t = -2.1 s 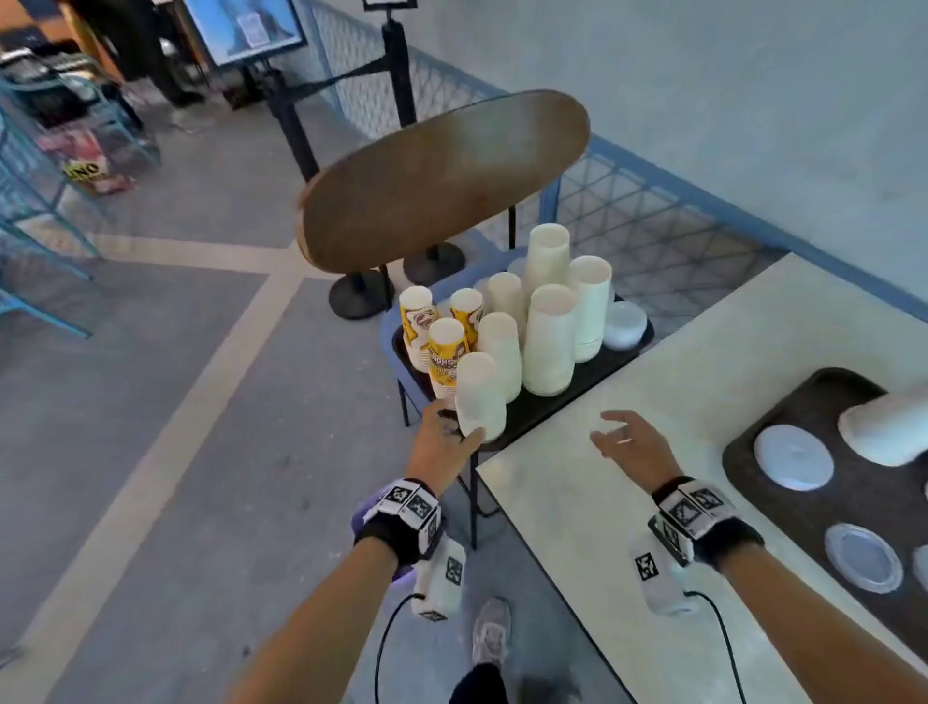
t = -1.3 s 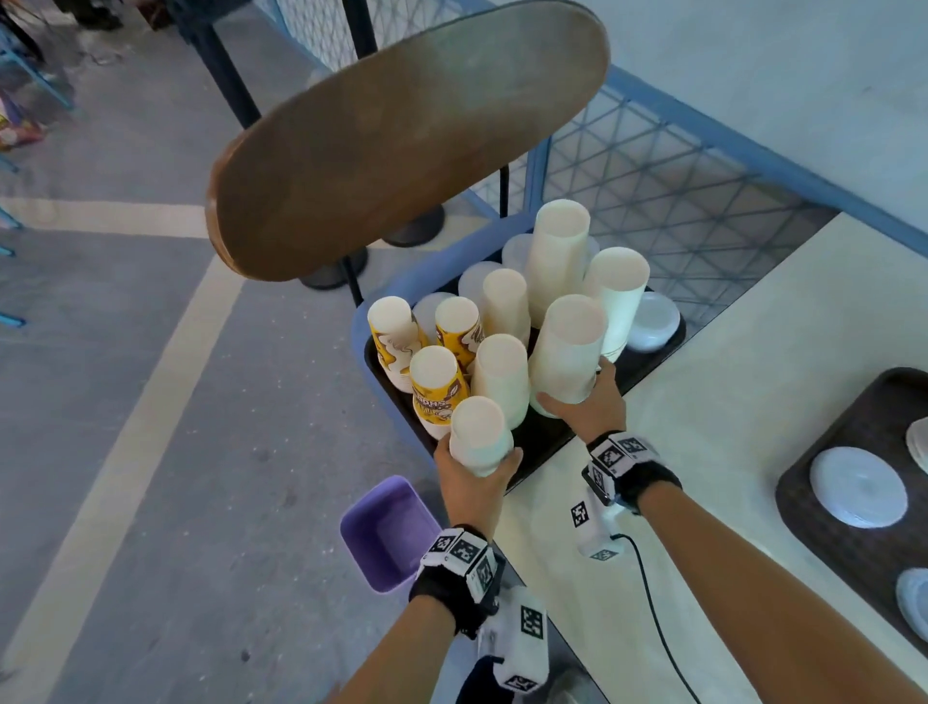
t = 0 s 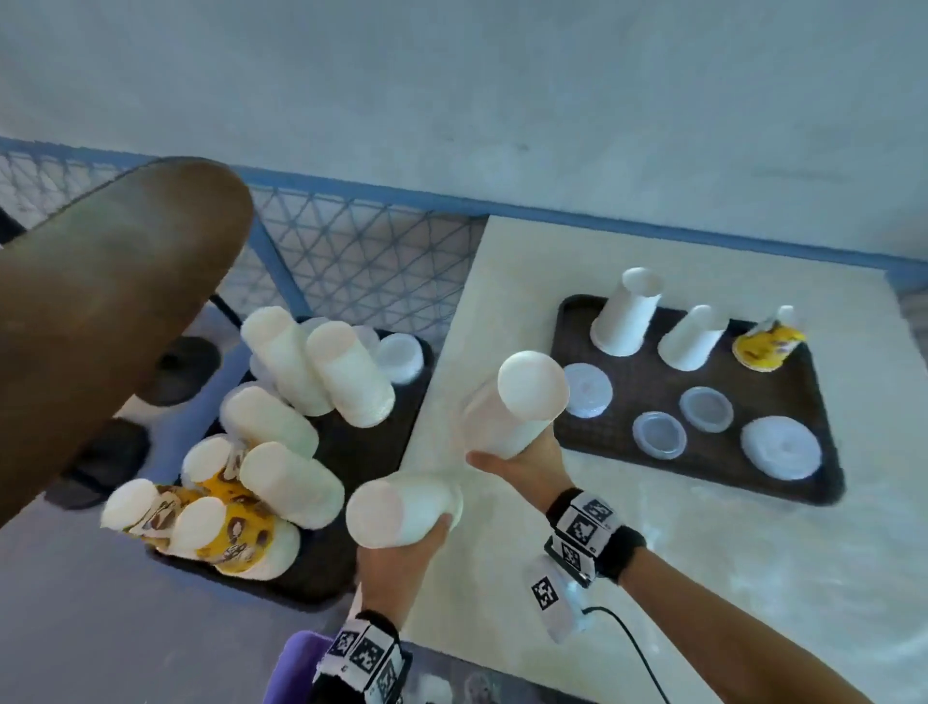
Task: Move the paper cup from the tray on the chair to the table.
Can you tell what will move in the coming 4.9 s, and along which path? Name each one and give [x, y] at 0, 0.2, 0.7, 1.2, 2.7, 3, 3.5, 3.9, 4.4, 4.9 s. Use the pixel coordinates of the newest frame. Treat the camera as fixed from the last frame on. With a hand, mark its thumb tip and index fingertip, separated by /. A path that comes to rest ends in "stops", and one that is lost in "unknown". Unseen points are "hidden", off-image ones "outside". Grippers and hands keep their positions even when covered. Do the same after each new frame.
short white paper cup stack: [403, 509] [549, 470] [884, 382] [891, 354] hidden hidden hidden hidden hidden hidden
tall white paper cup stack: [515, 405] [701, 411] outside outside hidden hidden hidden hidden hidden hidden
short white paper cup stack: [293, 485] [293, 485] [293, 485] [293, 485] [293, 485] [293, 485] [314, 463] [317, 457] [328, 463] [331, 439]
tall white paper cup stack: [349, 373] [349, 373] [349, 373] [349, 373] [349, 373] [349, 373] [346, 377] [357, 389] [366, 390] [402, 359]
left hand: [449, 521]/[393, 483] [586, 505]/[545, 453] outside/[859, 379] [909, 389]/[858, 349] [289, 479]/[248, 454] [296, 461]/[260, 423] [319, 447]/[290, 414] [349, 464]/[272, 448] [363, 469]/[305, 461] [373, 449]/[307, 431]
right hand: [466, 459]/[514, 400] [637, 450]/[667, 405] outside [923, 392]/outside [375, 418]/[392, 370] [334, 379]/[369, 312] [323, 383]/[349, 333] [334, 429]/[366, 358] [356, 431]/[385, 380] [378, 402]/[418, 352]

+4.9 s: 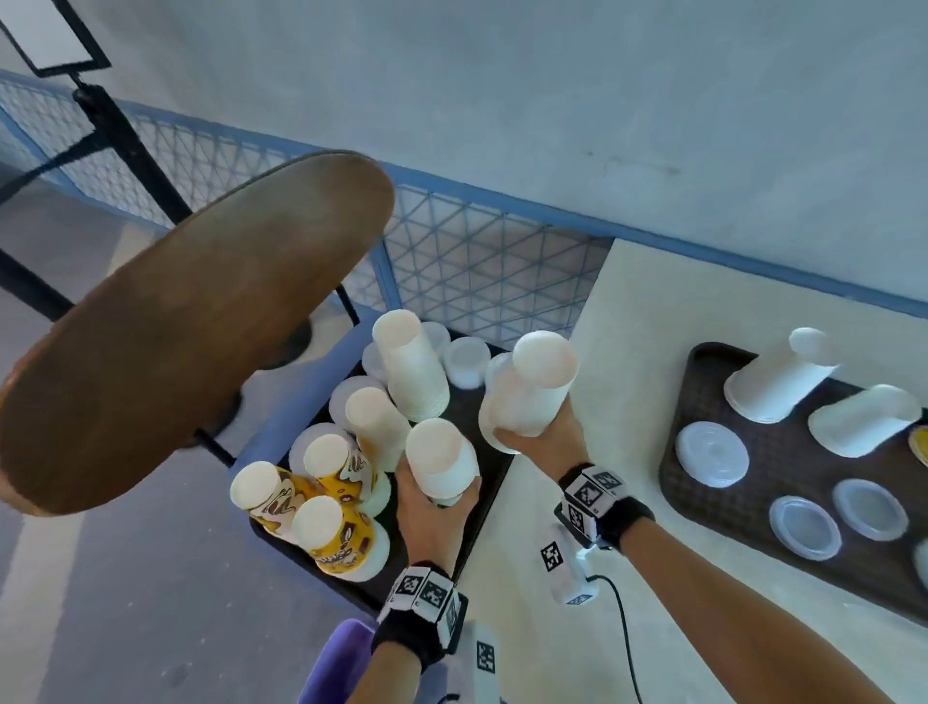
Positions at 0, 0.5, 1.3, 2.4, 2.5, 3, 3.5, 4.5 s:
short white paper cup stack: [442, 460] [825, 460] outside stops
tall white paper cup stack: [528, 390] outside outside stops
short white paper cup stack: [377, 425] [377, 425] [377, 425] [377, 425] [377, 425] [377, 425] [382, 423] [427, 464]
tall white paper cup stack: [410, 364] [410, 364] [410, 364] [410, 364] [410, 364] [410, 364] [410, 362] [466, 402]
left hand: [481, 479]/[416, 444] [872, 521]/[808, 441] outside [907, 527]/[892, 507] [804, 505]/[790, 485] [415, 439]/[390, 417] [394, 420]/[358, 384] [452, 476]/[378, 452]
right hand: [494, 430]/[540, 382] outside outside outside [865, 511]/[866, 503] [471, 393]/[484, 369] [386, 370]/[419, 312] [441, 437]/[471, 376]

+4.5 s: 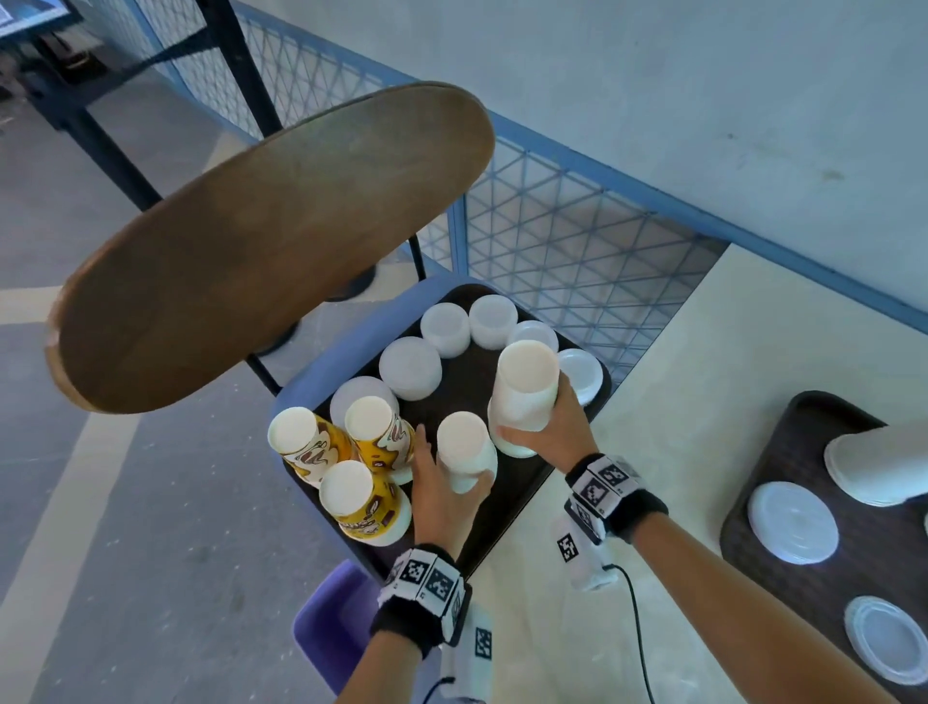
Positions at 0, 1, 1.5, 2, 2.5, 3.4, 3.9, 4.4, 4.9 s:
short white paper cup stack: [465, 450] [564, 421] outside outside outside outside stops
tall white paper cup stack: [523, 396] [709, 415] outside outside outside outside stops
yellow printed paper cup stack: [364, 502] [364, 502] [364, 502] [364, 502] [364, 502] [364, 502] [364, 502] [365, 496] [416, 479]
yellow printed paper cup stack: [380, 434] [380, 434] [380, 434] [380, 434] [380, 434] [380, 434] [380, 434] [387, 425] [476, 429]
left hand: [490, 471]/[419, 425] [622, 462]/[565, 409] outside outside outside outside/[914, 646] [391, 514]/[344, 480] [391, 512]/[336, 469] [443, 498]/[397, 454]
right hand: [488, 427]/[535, 368] [659, 465]/[715, 421] outside outside outside outside [462, 502]/[478, 470] [364, 457]/[382, 382] [450, 444]/[474, 390]

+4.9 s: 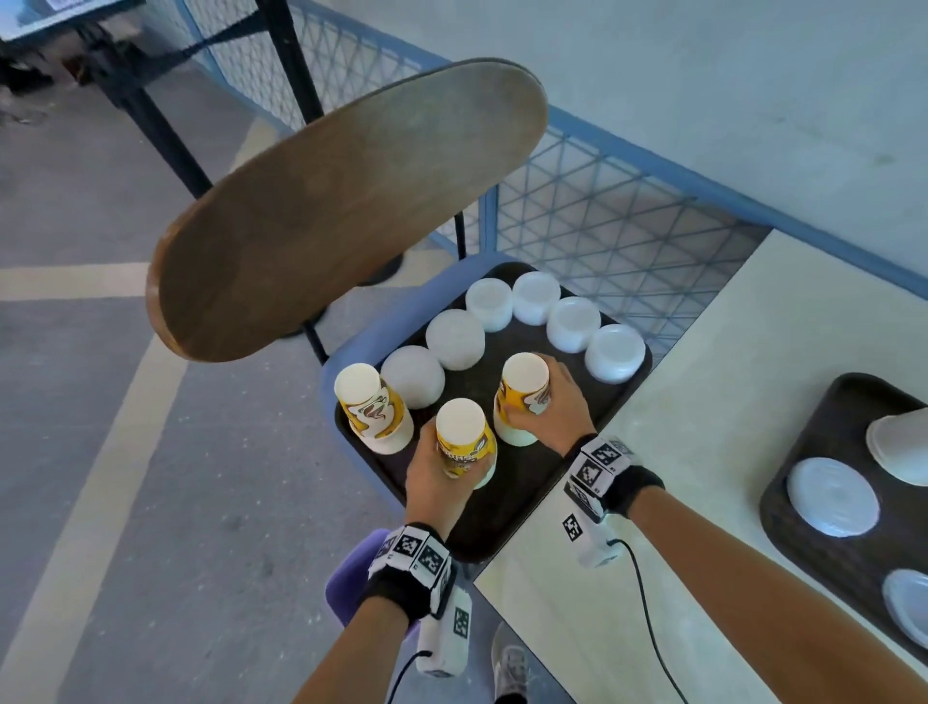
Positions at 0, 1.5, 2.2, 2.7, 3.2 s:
yellow printed paper cup stack: [464, 440] outside outside outside outside
yellow printed paper cup stack: [522, 395] outside outside outside outside
left hand: [494, 455]/[449, 413] outside outside outside unknown
right hand: [501, 406]/[523, 356] outside outside outside unknown

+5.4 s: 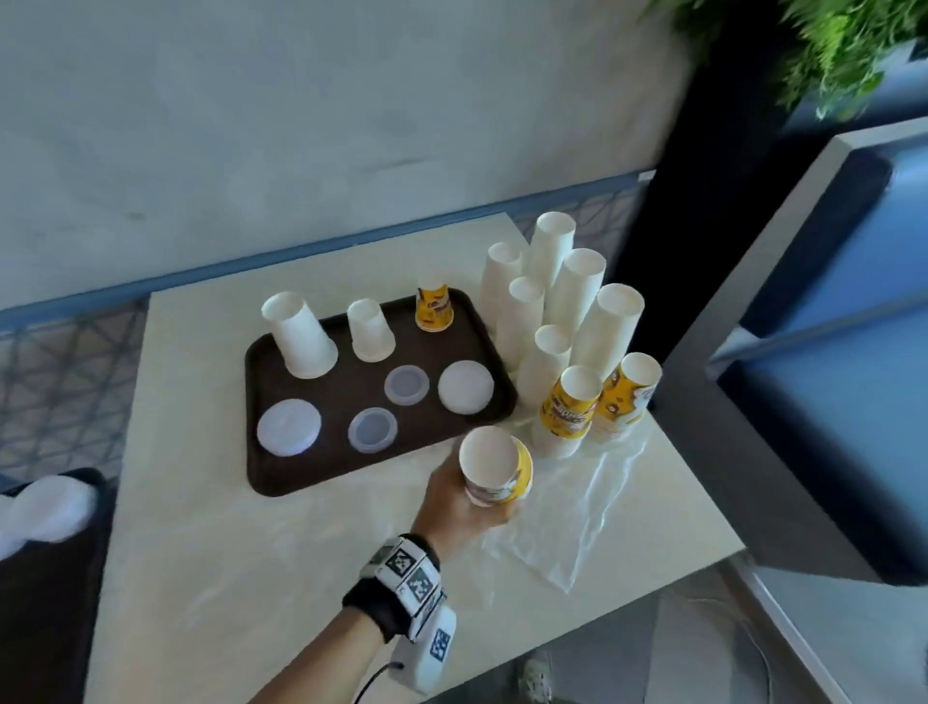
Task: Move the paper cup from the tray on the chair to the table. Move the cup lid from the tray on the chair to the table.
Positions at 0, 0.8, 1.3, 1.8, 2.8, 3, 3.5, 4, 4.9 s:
large white lid stack: outside outside outside outside outside outside outside outside [187, 568]
large white lid stack: outside outside outside outside outside outside outside outside [249, 544]

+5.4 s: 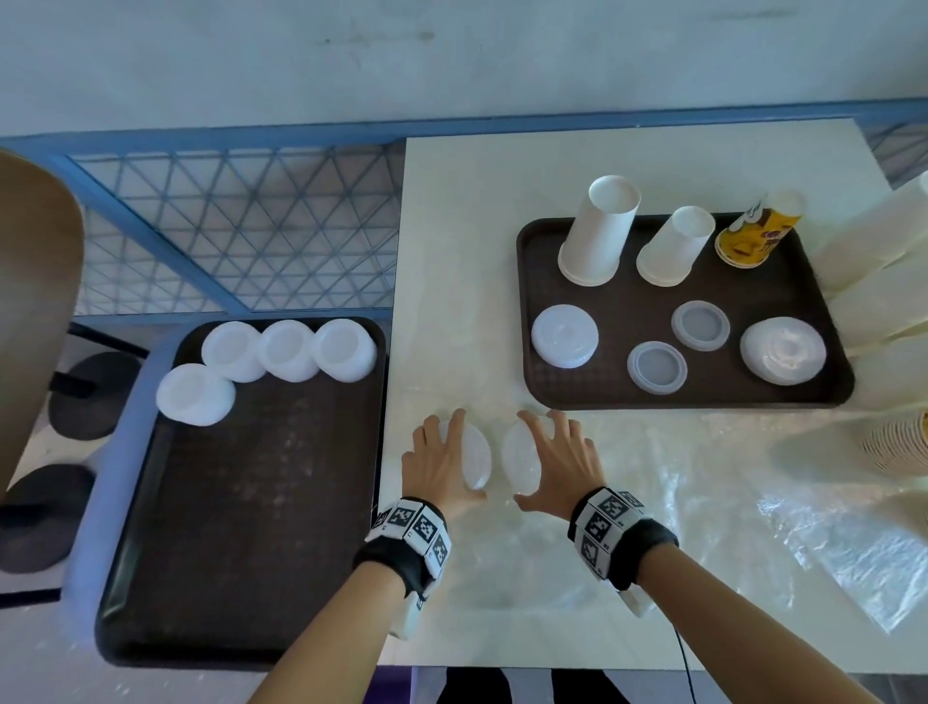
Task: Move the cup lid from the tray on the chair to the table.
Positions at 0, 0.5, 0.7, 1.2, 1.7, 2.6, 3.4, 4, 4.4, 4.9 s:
small white lid stack: [289, 350] [289, 350] [289, 350] [294, 355] [284, 448] [267, 456] [627, 441] [624, 453] [632, 455] hidden
small white lid stack: [344, 350] [344, 350] [344, 350] [337, 352] [327, 424] [332, 422] [710, 452] [693, 457] [708, 460] [699, 465]
left hand: [486, 493]/[460, 408] [342, 409]/[314, 372] [297, 384]/[272, 333] [305, 371]/[289, 316] [303, 476]/[281, 414] [297, 484]/[258, 427] [636, 483]/[631, 409] [632, 494]/[626, 426] [655, 495]/[643, 408] [371, 414]/[343, 378]
right hand: [511, 497]/[521, 412] [410, 398]/[428, 353] [342, 378]/[352, 319] [332, 379]/[331, 315] [330, 460]/[318, 395] [337, 463]/[328, 381] [680, 486]/[691, 404] [670, 492]/[675, 417] [667, 486]/[688, 404] [429, 393]/[436, 355]

